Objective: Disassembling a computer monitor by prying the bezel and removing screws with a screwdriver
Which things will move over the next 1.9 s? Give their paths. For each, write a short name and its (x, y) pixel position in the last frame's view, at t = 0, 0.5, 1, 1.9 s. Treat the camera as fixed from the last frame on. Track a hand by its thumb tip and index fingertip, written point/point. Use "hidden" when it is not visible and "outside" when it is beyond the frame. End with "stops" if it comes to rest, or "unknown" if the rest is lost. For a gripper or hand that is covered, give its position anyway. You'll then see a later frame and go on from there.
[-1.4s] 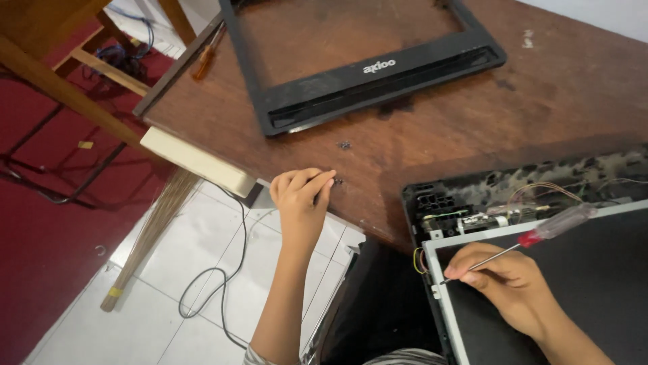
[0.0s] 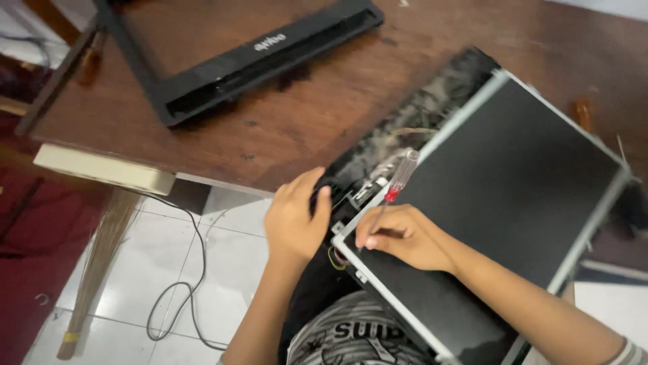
screwdriver with clear and red handle: (392, 194) (387, 216) (381, 210) (369, 245)
left hand: (328, 187)/(323, 168) (301, 215)/(312, 197) (378, 219)/(388, 178) (403, 243)/(366, 235)
right hand: (361, 241)/(367, 247) (355, 254)/(357, 253) (362, 248)/(368, 256) (365, 253)/(364, 259)

